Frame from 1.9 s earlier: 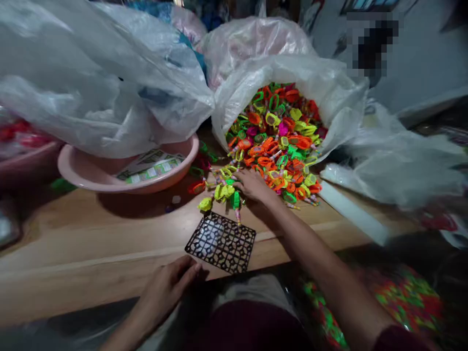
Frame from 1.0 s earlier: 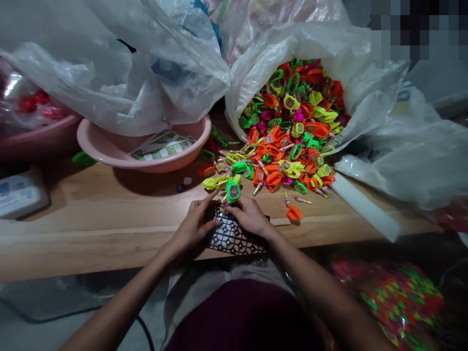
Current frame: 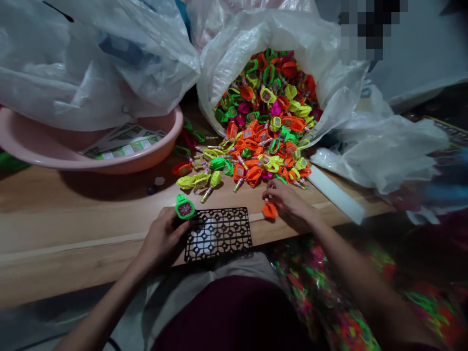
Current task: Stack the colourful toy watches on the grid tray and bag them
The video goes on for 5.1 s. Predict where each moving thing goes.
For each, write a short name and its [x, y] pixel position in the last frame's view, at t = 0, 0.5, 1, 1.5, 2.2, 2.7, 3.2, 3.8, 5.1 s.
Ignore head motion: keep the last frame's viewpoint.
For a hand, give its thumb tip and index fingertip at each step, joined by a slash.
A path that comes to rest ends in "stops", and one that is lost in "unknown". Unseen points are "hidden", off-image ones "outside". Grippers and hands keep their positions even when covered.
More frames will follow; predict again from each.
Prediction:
green toy watch: [184, 208] [184, 209] [183, 206] [186, 204] [193, 205] [194, 204] [172, 217] [176, 222] hidden
orange toy watch: [270, 210] [203, 194] [201, 198] [206, 199] [206, 199] [203, 197] [183, 206] hidden hidden
magenta toy watch: hidden hidden hidden [241, 182] [223, 200] [210, 203] [193, 212] [194, 214] [186, 214]
orange toy watch: hidden hidden hidden [233, 187] [233, 187] [233, 187] [233, 187] [233, 187] [216, 199]
left hand: [193, 219]/[192, 216] [193, 221]/[192, 219] [195, 222]/[191, 218] [196, 207]/[184, 199] [198, 210]/[192, 199] [220, 207]/[212, 184] [204, 213]/[193, 195] [201, 221]/[193, 192] [201, 221]/[198, 193]
right hand: [270, 197]/[266, 199] [205, 210]/[197, 209] [230, 185]/[227, 183] [244, 199]/[245, 193] [210, 218]/[210, 217] [216, 223]/[203, 215] [235, 178]/[231, 182] [209, 221]/[197, 208] [207, 217]/[204, 213]

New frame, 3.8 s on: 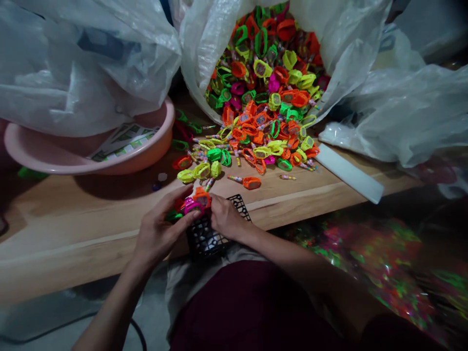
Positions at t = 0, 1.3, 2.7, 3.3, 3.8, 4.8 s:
black grid tray: [217, 227] [217, 230] [208, 222] [206, 231] [208, 239] [205, 233]
orange toy watch: [252, 182] [214, 191] [198, 196] [188, 207] [191, 212] [185, 206]
yellow toy watch: hidden hidden hidden hidden [201, 186] [192, 174]
left hand: [200, 213]/[190, 186] [199, 213]/[195, 186] [197, 197]/[194, 186] [191, 206]/[185, 191] [199, 211]/[191, 191] [192, 208]/[186, 183]
right hand: [212, 212]/[199, 201] [209, 209]/[206, 205] [303, 148]/[302, 147] [202, 191]/[205, 188] [206, 206]/[205, 202] [204, 158]/[200, 159]

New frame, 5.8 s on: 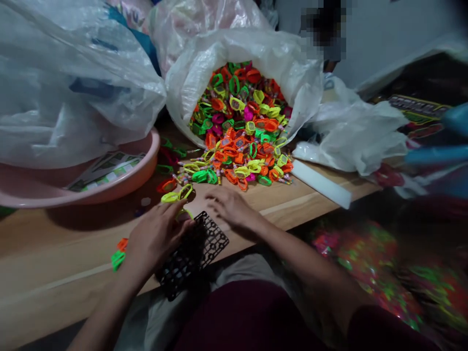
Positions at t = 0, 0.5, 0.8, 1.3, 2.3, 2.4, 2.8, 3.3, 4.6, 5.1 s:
black grid tray: [190, 253] [192, 252] [190, 254] [193, 255] [186, 263] [187, 261] [193, 255] [192, 257] [187, 264] [188, 264]
yellow toy watch: hidden hidden hidden [202, 188] [190, 207] [188, 203] hidden hidden hidden hidden
magenta toy watch: [251, 178] [232, 191] [232, 201] [232, 201] [232, 201] [232, 201] [232, 201] [207, 192] [197, 214] [196, 215]
orange toy watch: hidden hidden hidden hidden hidden hidden hidden hidden [220, 195] [208, 192]
left hand: [192, 217]/[188, 201] [193, 218]/[189, 202] [192, 218]/[185, 199] [194, 222]/[186, 209] [191, 221]/[189, 186] [194, 219]/[186, 185] [195, 220]/[190, 193] [200, 217]/[193, 193] [209, 221]/[199, 207] [206, 222]/[198, 195]
right hand: [211, 201]/[206, 202] [238, 194]/[228, 184] [226, 177]/[223, 179] [212, 204]/[210, 195] [198, 225]/[188, 220] [197, 224]/[189, 220] [238, 192]/[235, 197] [209, 209]/[210, 210] [222, 181]/[220, 186] [211, 208]/[207, 206]

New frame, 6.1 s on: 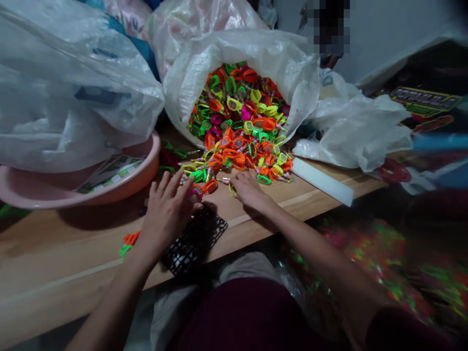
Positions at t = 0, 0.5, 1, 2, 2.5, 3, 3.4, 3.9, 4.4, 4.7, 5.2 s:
black grid tray: [192, 241] [192, 241] [192, 241] [192, 238] [193, 232] [193, 232] [193, 232] [177, 241] [178, 242] [190, 237] [185, 238]
green toy watch: [125, 250] [125, 250] [122, 253] hidden hidden [139, 229] hidden hidden hidden hidden hidden
orange toy watch: [132, 239] [132, 239] [127, 240] hidden hidden [144, 220] hidden hidden hidden hidden hidden
magenta toy watch: hidden [150, 234] [150, 234] [161, 232] [161, 225] [160, 220] [160, 220] [159, 223] [151, 221] [147, 220] [155, 220]
orange toy watch: [204, 198] [209, 186] stops
yellow toy watch: hidden [238, 214] [236, 189] [170, 251] [167, 250] [163, 249] [158, 250] [152, 251] hidden hidden hidden
yellow toy watch: hidden [218, 201] [218, 201] [218, 201] [218, 201] [218, 201] [215, 195] [202, 215] [171, 235] [152, 241] [162, 240]
yellow toy watch: hidden hidden hidden [251, 185] [251, 185] [251, 185] [251, 185] [251, 185] [251, 185] [251, 185] [239, 193]
left hand: [195, 201]/[191, 179] [139, 239]/[118, 215] [153, 236]/[133, 214] [145, 237]/[155, 222] unknown
right hand: [237, 184]/[230, 184] [244, 204]/[233, 201] [245, 185]/[236, 184] [194, 257]/[178, 261] [201, 202]/[198, 200] [227, 195]/[221, 195] [225, 192]/[212, 190] [207, 226]/[201, 224] [187, 245]/[168, 240] [181, 239]/[171, 243] [243, 185]/[242, 188]

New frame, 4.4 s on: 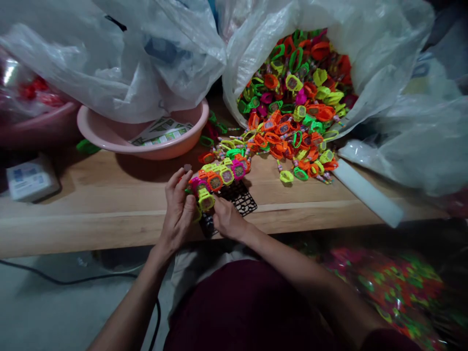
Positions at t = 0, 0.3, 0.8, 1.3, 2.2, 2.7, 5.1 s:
yellow toy watch: [206, 201] [194, 201] [204, 203] hidden hidden hidden hidden
yellow toy watch: [286, 176] [286, 176] [273, 179] [220, 199] [200, 207] [201, 209] hidden
orange toy watch: hidden hidden hidden hidden [243, 169] [220, 192] hidden
left hand: [194, 196]/[195, 171] [210, 200]/[206, 180] [208, 192]/[203, 174] [204, 195]/[208, 172] [195, 192]/[201, 187] [196, 194]/[200, 174] unknown
right hand: [217, 214]/[202, 205] [214, 207]/[205, 208] [280, 172]/[277, 175] [226, 209]/[216, 209] [256, 162]/[248, 163] [219, 203]/[214, 202] [289, 170]/[285, 168]

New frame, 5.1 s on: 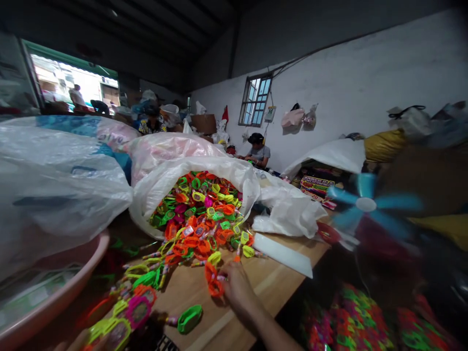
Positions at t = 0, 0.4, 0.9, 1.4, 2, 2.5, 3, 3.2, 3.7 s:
orange toy watch: hidden [205, 248] [154, 345] outside outside outside hidden hidden hidden
green toy watch: [190, 318] [190, 318] [190, 318] [190, 318] [186, 342] outside outside outside outside
orange toy watch: hidden [211, 271] [211, 271] [211, 271] [211, 271] [211, 271] [211, 271] [211, 271] [174, 312]
right hand: [221, 274]/[217, 273] [211, 243]/[210, 240] outside outside [189, 320]/[185, 325] outside outside [185, 296]/[180, 296] [176, 340]/[175, 328]

